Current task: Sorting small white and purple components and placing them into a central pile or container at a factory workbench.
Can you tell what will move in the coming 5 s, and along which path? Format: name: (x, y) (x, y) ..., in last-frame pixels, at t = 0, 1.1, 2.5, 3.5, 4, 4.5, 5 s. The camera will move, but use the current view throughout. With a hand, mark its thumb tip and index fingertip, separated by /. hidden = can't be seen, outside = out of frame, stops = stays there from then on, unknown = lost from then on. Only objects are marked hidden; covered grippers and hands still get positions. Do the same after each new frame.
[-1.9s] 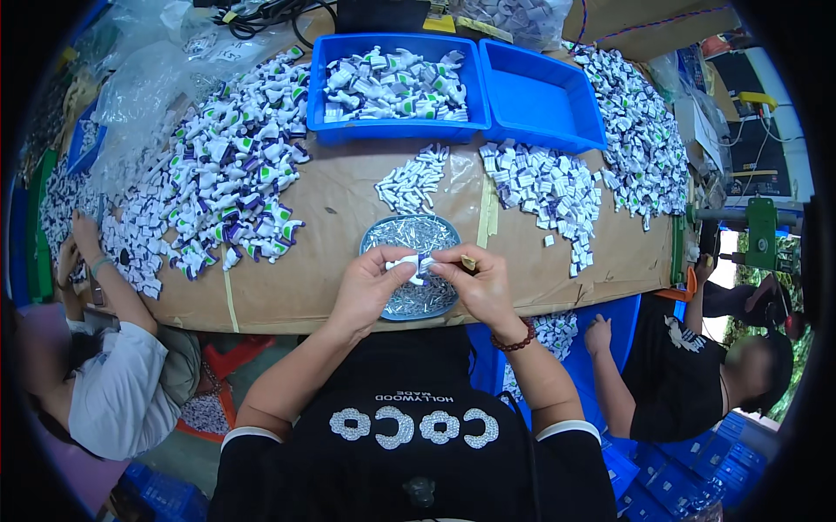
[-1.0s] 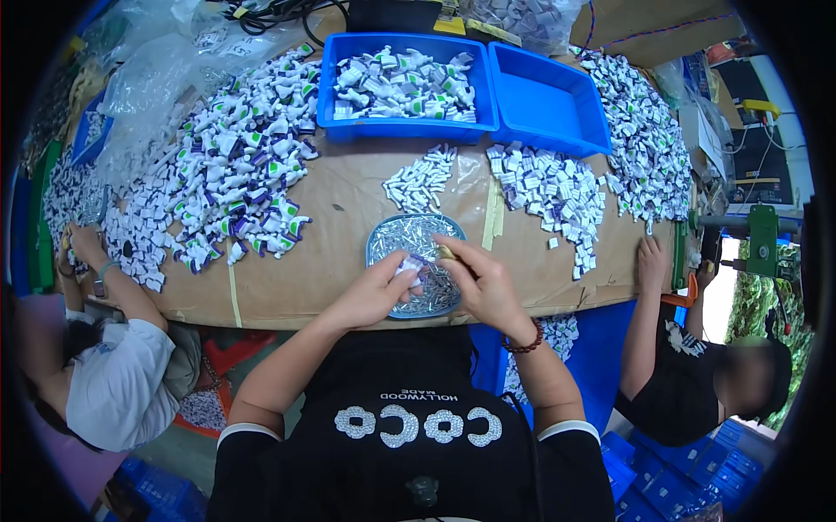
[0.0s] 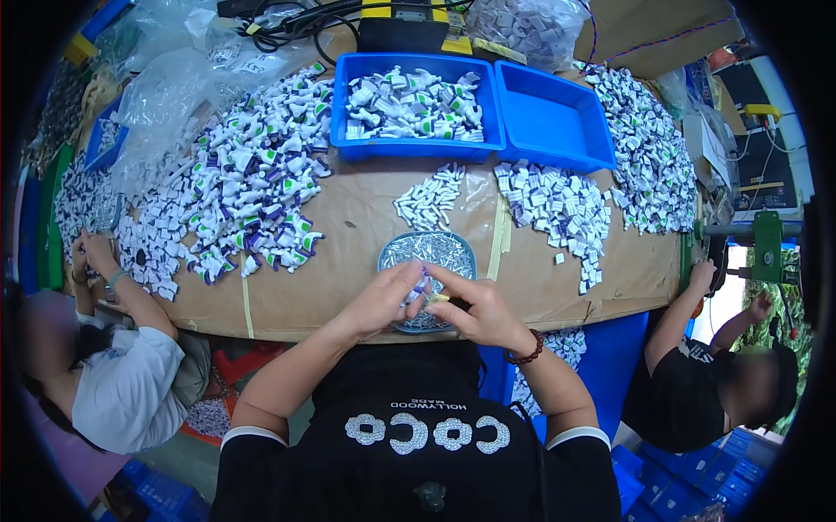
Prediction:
small brass hand tool: (439, 299) (433, 284) (567, 251) (461, 240) (440, 280) (458, 278) (451, 283)
white and purple toy limb: hidden hidden (315, 241) (344, 235) (343, 244) (420, 274) (420, 273)
left hand: (413, 260)/(428, 287) (428, 258)/(434, 273) (313, 262)/(320, 241) (344, 253)/(341, 227) (342, 242)/(350, 226) (418, 279)/(423, 261) (423, 279)/(429, 262)
right hand: (433, 311)/(424, 264) (429, 295)/(425, 258) (552, 251)/(568, 234) (460, 251)/(462, 244) (444, 283)/(446, 280) stops

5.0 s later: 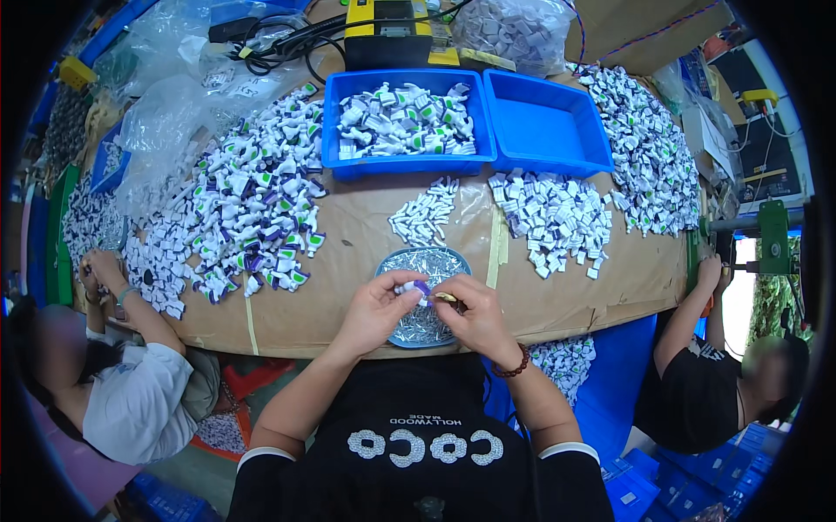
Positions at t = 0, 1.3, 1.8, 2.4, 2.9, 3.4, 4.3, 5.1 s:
small brass hand tool: (445, 298) (441, 227) (467, 216) (466, 263) (467, 277) (450, 310) (443, 302) (469, 306)
white and purple toy limb: (414, 290) (378, 262) (398, 260) (420, 263) (423, 273) (420, 277) (415, 287) (419, 280)
small white plastic peg: hidden hidden (447, 223) (437, 261) (440, 273) hidden hidden hidden
left hand: (417, 295)/(423, 278) (382, 269)/(382, 255) (397, 264)/(401, 252) (416, 269)/(420, 259) (418, 278)/(422, 269) (418, 282)/(423, 273) (415, 303)/(417, 294) (410, 286)/(414, 272)
right hand: (437, 304)/(436, 297) (442, 241)/(447, 234) (451, 232)/(446, 222) (446, 267)/(440, 259) (452, 281)/(443, 273) (457, 299)/(442, 280) (446, 302)/(435, 289) (476, 291)/(469, 277)

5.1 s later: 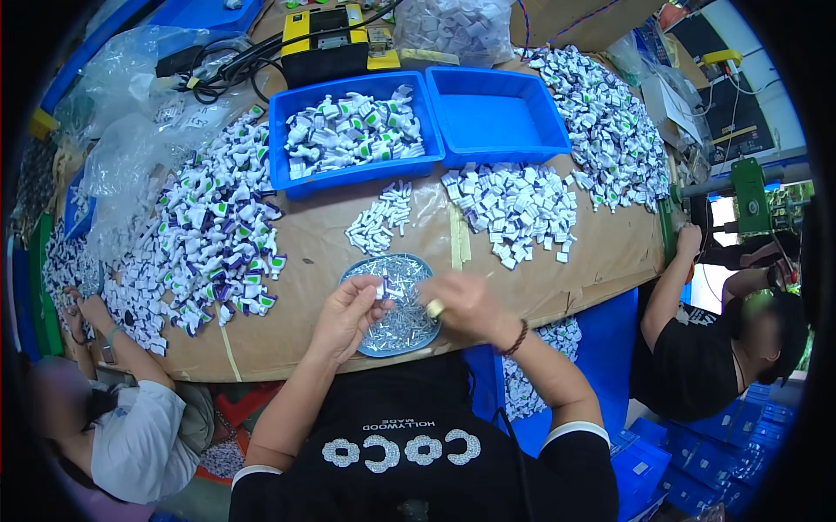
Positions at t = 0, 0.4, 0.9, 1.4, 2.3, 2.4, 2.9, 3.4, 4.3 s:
small brass hand tool: (435, 308) (476, 231) (459, 260) (429, 269) (439, 268) (440, 266) (429, 279) (423, 280) (406, 281)
white and purple toy limb: (381, 288) (377, 291) (375, 287) (370, 286) (374, 292) (373, 292) (373, 293) (373, 303) (369, 302)
white and purple square cap: hidden hidden (427, 254) (389, 278) (395, 283) (394, 281) (391, 289) (389, 301) (380, 295)
left hand: (373, 295)/(376, 281) (378, 296)/(380, 280) (375, 291)/(381, 278) (369, 289)/(376, 277) (371, 296)/(378, 281) (372, 296)/(378, 281) (376, 298)/(379, 282) (370, 310)/(376, 292) (382, 310)/(383, 296)
right hand: (440, 291)/(430, 279) (491, 234)/(478, 220) (424, 264)/(421, 248) (394, 276)/(392, 265) (400, 275)/(402, 267) (401, 276)/(402, 267) (397, 293)/(397, 288) (394, 304)/(395, 297) (385, 292)/(385, 286)

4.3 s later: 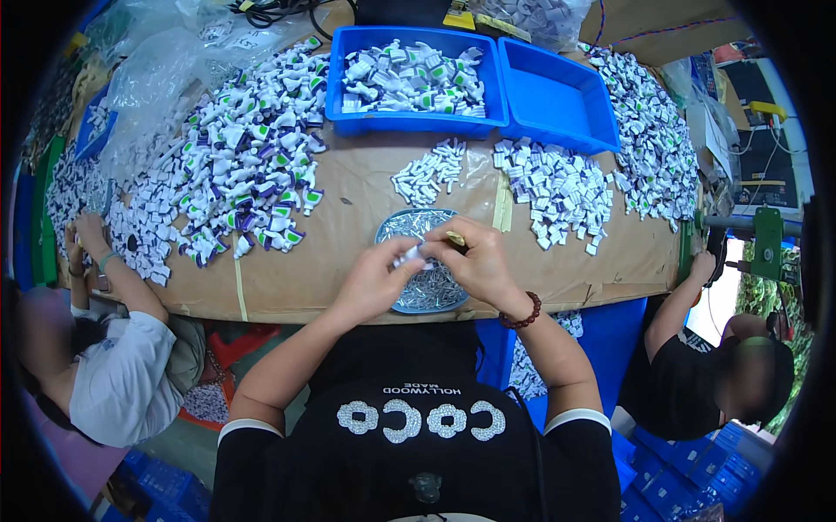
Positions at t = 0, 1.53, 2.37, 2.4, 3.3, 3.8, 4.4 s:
small brass hand tool: (455, 239) (433, 287) (437, 242) (448, 234) (429, 267) (435, 268) (465, 266)
white and purple toy limb: (410, 254) (422, 269) (412, 246) (409, 237) hidden hidden hidden
left hand: (421, 265)/(423, 251) (412, 244)/(430, 270) (401, 218)/(423, 252) (396, 212)/(420, 247) (306, 156)/(311, 147) (308, 194)/(316, 180) (305, 180)/(317, 168)
right hand: (431, 247)/(432, 240) (427, 298)/(420, 241) (427, 257)/(413, 224) (434, 253)/(421, 221) (438, 272)/(437, 264) (440, 271)/(441, 267) (452, 268)/(447, 255)

